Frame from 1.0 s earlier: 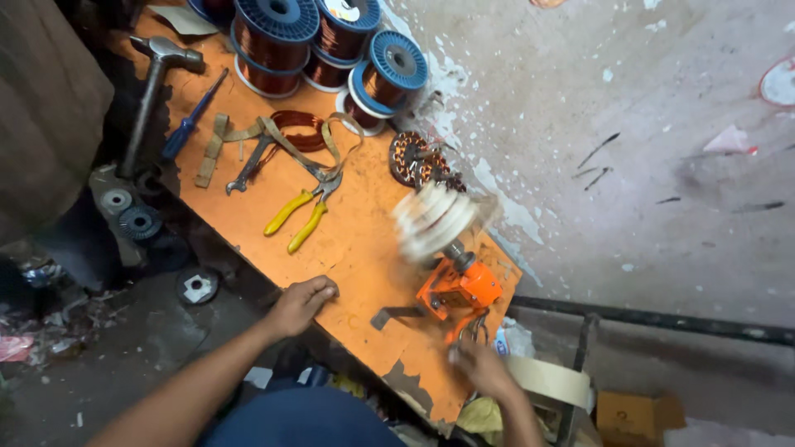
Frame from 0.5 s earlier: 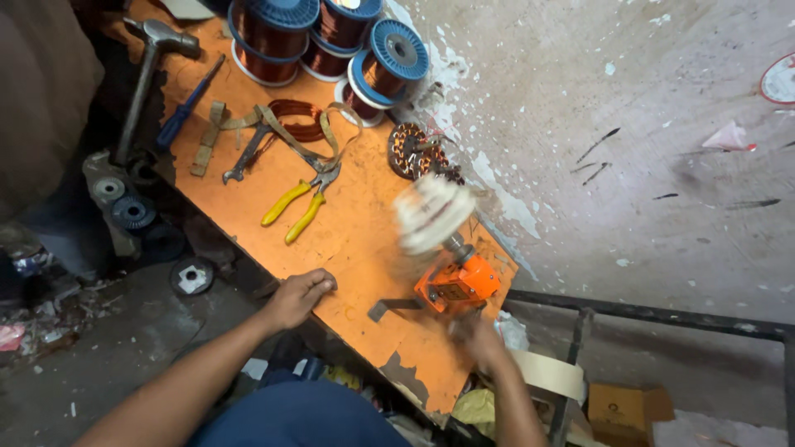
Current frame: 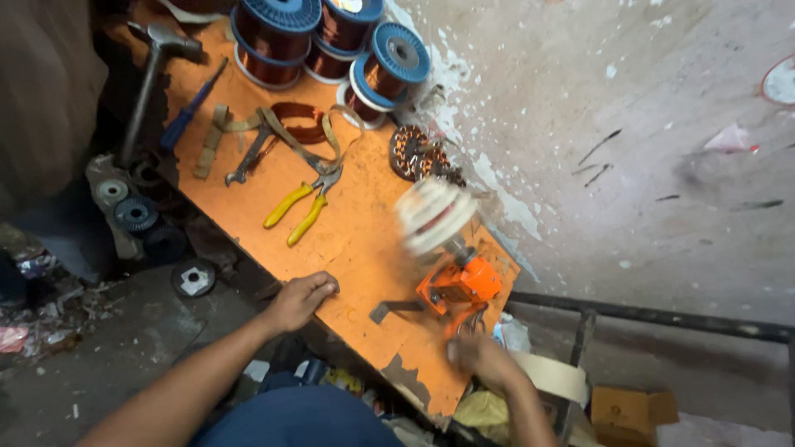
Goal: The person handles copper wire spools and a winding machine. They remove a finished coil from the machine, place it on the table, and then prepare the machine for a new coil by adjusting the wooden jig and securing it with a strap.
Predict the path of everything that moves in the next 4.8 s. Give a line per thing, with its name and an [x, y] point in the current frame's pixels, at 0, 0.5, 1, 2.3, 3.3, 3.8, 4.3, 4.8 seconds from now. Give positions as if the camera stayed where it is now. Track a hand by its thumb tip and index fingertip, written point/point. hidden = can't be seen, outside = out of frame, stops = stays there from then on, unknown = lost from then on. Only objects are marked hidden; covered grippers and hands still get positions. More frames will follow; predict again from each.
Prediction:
orange winding machine crank handle: [457, 328] [474, 349] [525, 313] [494, 307] [488, 342] [508, 329] [452, 332] [519, 313]
right hand: [469, 350]/[468, 343] [488, 374]/[479, 359] [522, 338]/[513, 324] [494, 322]/[485, 301] [503, 370]/[493, 356] [516, 364]/[510, 352] [450, 356]/[454, 346] [534, 336]/[540, 316]

